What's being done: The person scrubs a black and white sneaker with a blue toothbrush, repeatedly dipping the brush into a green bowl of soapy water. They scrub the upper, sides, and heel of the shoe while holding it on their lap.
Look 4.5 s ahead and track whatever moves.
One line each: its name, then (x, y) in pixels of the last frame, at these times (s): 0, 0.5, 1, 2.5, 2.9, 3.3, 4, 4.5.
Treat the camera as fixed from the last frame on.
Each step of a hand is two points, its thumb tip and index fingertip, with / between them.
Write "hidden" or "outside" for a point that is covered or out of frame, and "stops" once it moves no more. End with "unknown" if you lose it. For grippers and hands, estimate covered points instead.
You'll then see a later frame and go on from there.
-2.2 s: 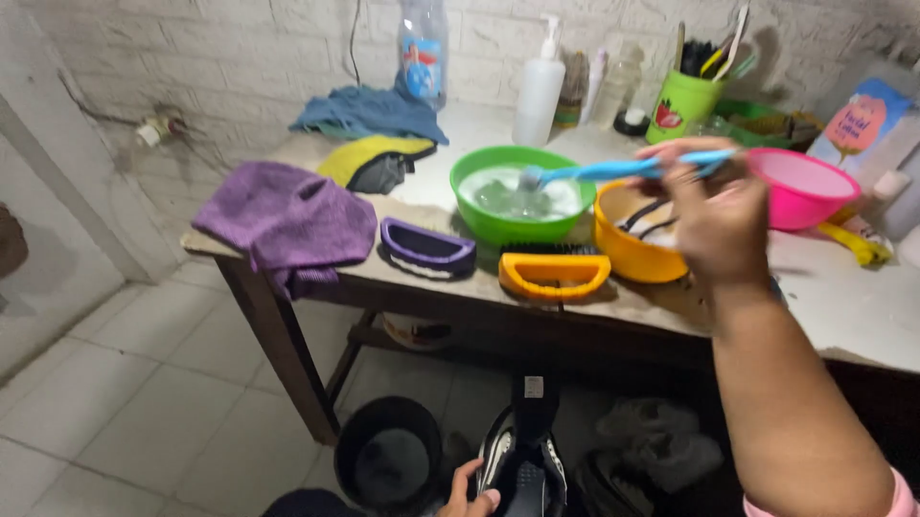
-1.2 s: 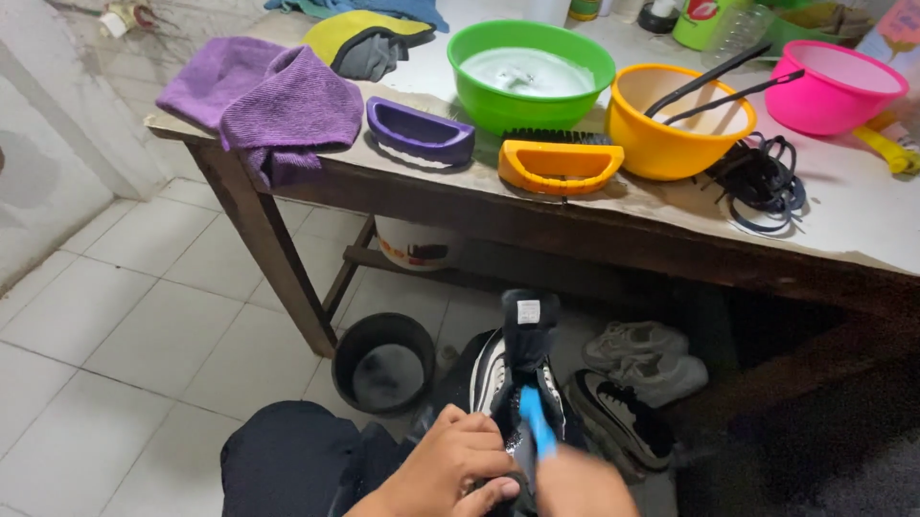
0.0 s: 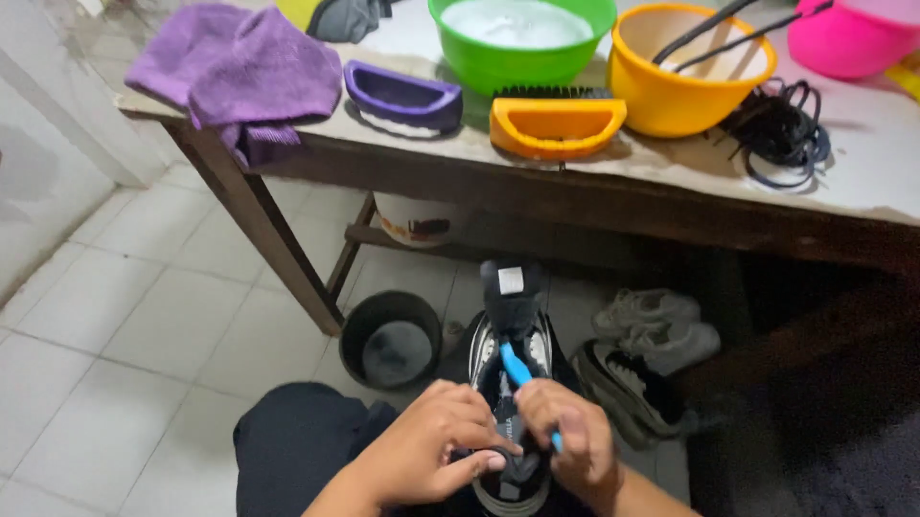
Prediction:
blue toothbrush: (533, 398) (557, 405) (578, 428) (565, 409) (541, 407) (561, 430) (549, 400) (551, 396)
left hand: (509, 463)/(520, 458) (517, 463)/(528, 458) (537, 465)/(540, 456) (515, 434)/(527, 429) (499, 382)/(462, 318) (502, 383)/(470, 323) (495, 382)/(457, 327) (494, 366)/(474, 328)
right hand: (597, 473)/(587, 484) (592, 424)/(571, 460) (610, 461)/(608, 495) (563, 407)/(575, 445) (528, 420)/(552, 459) (565, 426)/(575, 471) (552, 424)/(548, 459) (564, 406)/(570, 457)

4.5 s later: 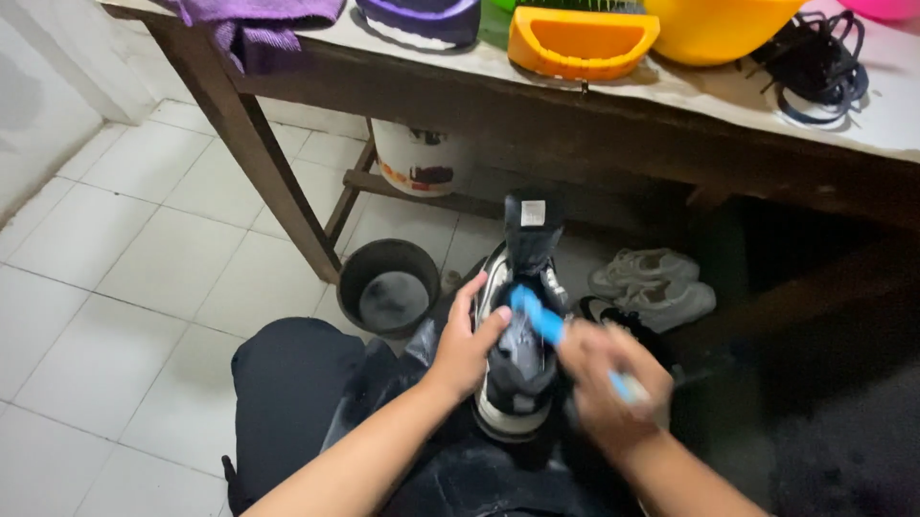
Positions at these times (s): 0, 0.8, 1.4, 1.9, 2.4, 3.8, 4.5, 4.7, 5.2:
black and white sneaker: (516, 342) (514, 374) (517, 376) (516, 367) (521, 371) (512, 371) (558, 274) (560, 262) (525, 307)
blue toothbrush: (575, 345) (575, 366) (564, 369) (594, 317) (615, 305) (562, 352) outside outside outside
left hand: (506, 315)/(485, 277) (511, 353)/(517, 284) (514, 349)/(517, 283) (496, 329)/(509, 282) (502, 339)/(511, 289) (516, 360)/(501, 278) (535, 244)/(556, 172) (538, 235)/(560, 162) (510, 289)/(526, 230)
right hand: (590, 354)/(592, 404) (663, 266)/(657, 320) (632, 244)/(636, 305) (698, 226)/(677, 280) (654, 220)/(657, 269) (621, 245)/(615, 302) outside outside outside

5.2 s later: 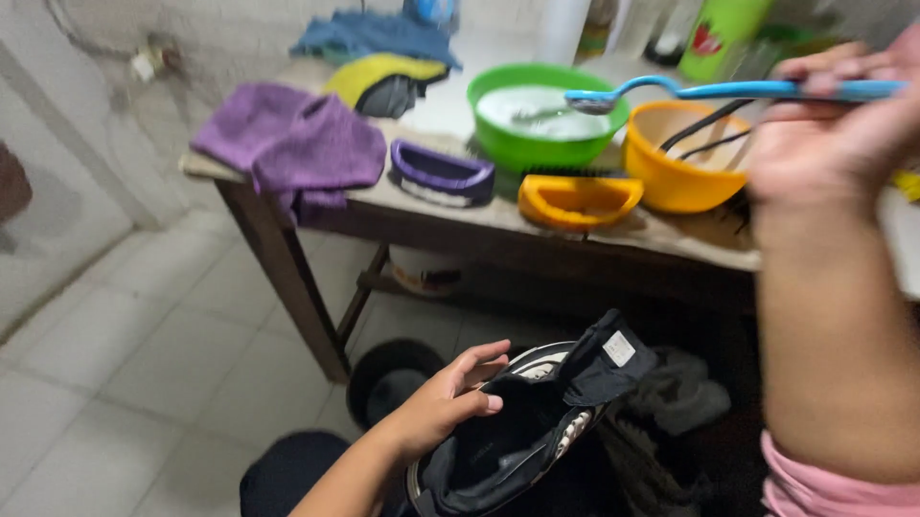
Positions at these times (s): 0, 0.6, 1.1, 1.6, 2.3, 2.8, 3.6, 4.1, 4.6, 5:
black and white sneaker: (510, 424) (553, 480) (546, 493) (534, 494) (540, 470) (531, 474) (501, 402) (506, 370) (507, 371) (502, 356)
blue toothbrush: (747, 90) (634, 447) (595, 508) (564, 505) (639, 421) (570, 472) (725, 266) (626, 62) (590, 34) (644, 25)
left hand: (495, 408)/(509, 348) outside/(534, 444) (500, 479)/(523, 439) (505, 469)/(522, 433) (513, 477)/(524, 429) (498, 464)/(512, 425) (485, 358)/(485, 324) (501, 311)/(494, 289) (499, 327)/(491, 301) (484, 323)/(479, 297)
right hand: (891, 52)/(863, 85) (676, 342)/(687, 403) (640, 380)/(656, 442) (633, 358)/(642, 416) (661, 351)/(679, 383) (639, 364)/(638, 423) outside/(891, 290) outside/(667, 5) outside/(622, 30) outside/(699, 17)

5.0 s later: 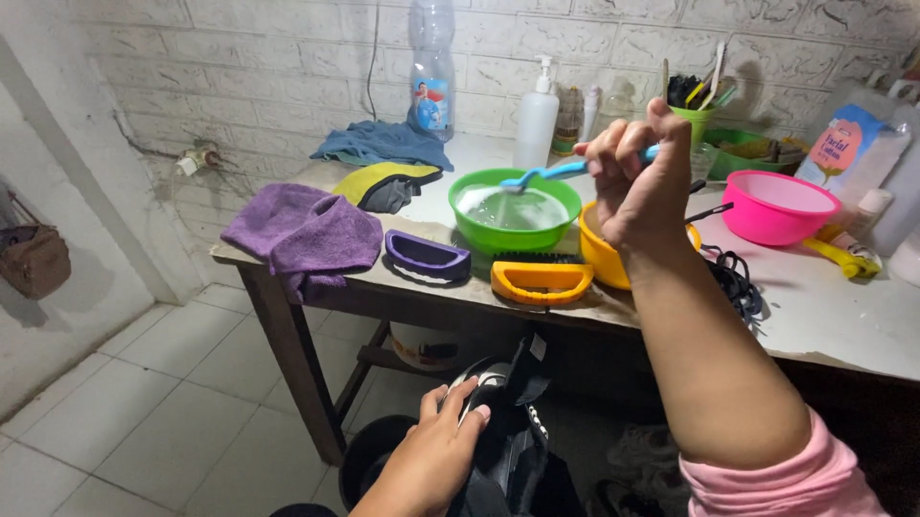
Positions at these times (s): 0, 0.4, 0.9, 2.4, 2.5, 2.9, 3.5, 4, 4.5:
black and white sneaker: (496, 438) (495, 446) outside outside outside outside outside outside outside
blue toothbrush: (592, 165) (581, 180) outside outside outside outside outside outside outside
left hand: (479, 405)/(475, 380) (481, 409)/(474, 383) (492, 500)/(484, 467) outside/(502, 481) outside/(505, 486) outside/(511, 489) outside/(505, 488) outside/(497, 491) outside/(506, 490)
right hand: (639, 119)/(632, 161) (639, 133)/(619, 179) outside outside unknown

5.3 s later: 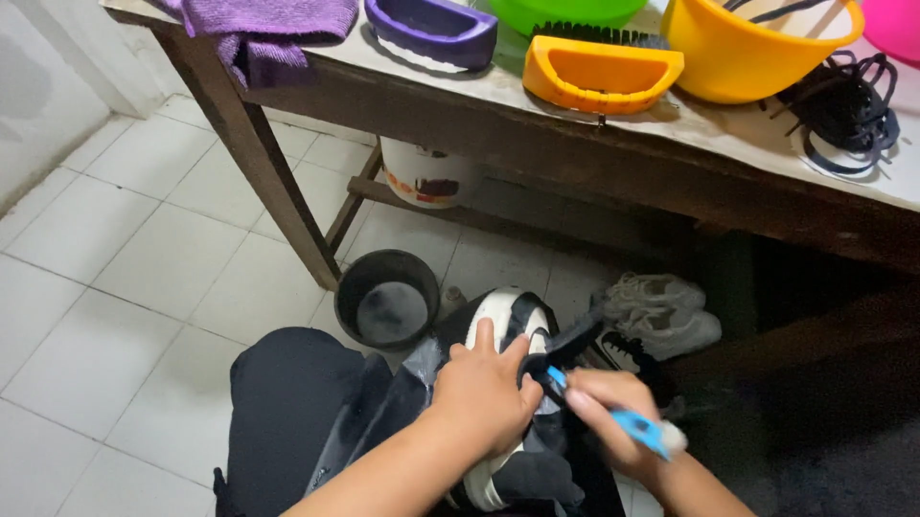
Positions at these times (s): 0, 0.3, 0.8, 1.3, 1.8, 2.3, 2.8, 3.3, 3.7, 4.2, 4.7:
black and white sneaker: (517, 402) (519, 402) (517, 401) (521, 398) (516, 396) (515, 401) (497, 393) (528, 246) (544, 202) (547, 245) (579, 223)
blue toothbrush: (611, 411) (641, 403) (742, 373) (716, 369) (590, 435) (597, 424) (758, 374) outside outside outside outside
left hand: (534, 381)/(523, 347) (531, 379)/(521, 343) (529, 379)/(518, 338) (524, 373)/(517, 336) (521, 367)/(515, 330) (514, 371)/(509, 332) (480, 337)/(491, 319) (524, 145)/(536, 187) (486, 126)/(497, 160) (457, 171)/(468, 198) (524, 185)/(540, 225)
right hand: (591, 394)/(595, 410) (652, 403)/(674, 414) (693, 420)/(704, 397) (720, 344)/(725, 379) (564, 447)/(584, 465) (581, 438)/(574, 455) (788, 360)/(699, 393) outside outside outside outside

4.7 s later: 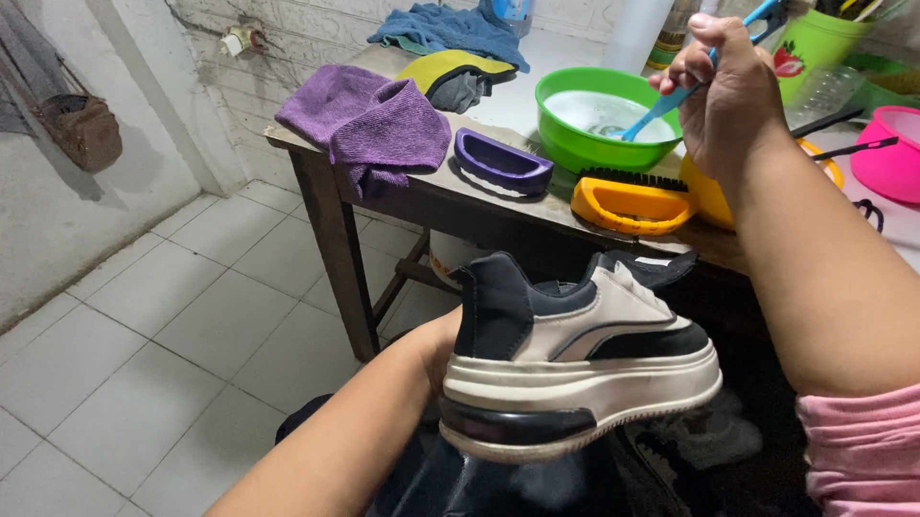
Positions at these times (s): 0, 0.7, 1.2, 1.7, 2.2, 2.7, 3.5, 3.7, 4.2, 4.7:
black and white sneaker: (572, 356) (519, 481) (549, 476) (531, 459) (533, 458) (538, 441) (531, 436) (529, 434) (528, 440) (528, 443)
blue toothbrush: (697, 78) outside outside (694, 484) (671, 474) (654, 495) (727, 438) (656, 463) (709, 493) (763, 466)
left hand: (525, 318)/(538, 354) (514, 466)/(509, 425) (537, 501)/(553, 449) (519, 453)/(536, 424) (526, 466)/(546, 430) (524, 451)/(545, 418) (520, 441)/(539, 412) (522, 442)/(541, 413) (529, 449)/(544, 420) (519, 450)/(539, 420)
right hand: (709, 20)/(722, 65) outside (675, 485)/outside (702, 458)/(688, 484) (688, 437)/(676, 480) (765, 432)/(701, 473) (765, 408)/(717, 445) (698, 426)/(666, 472) (762, 468)/(720, 497) (789, 433)/(747, 458)

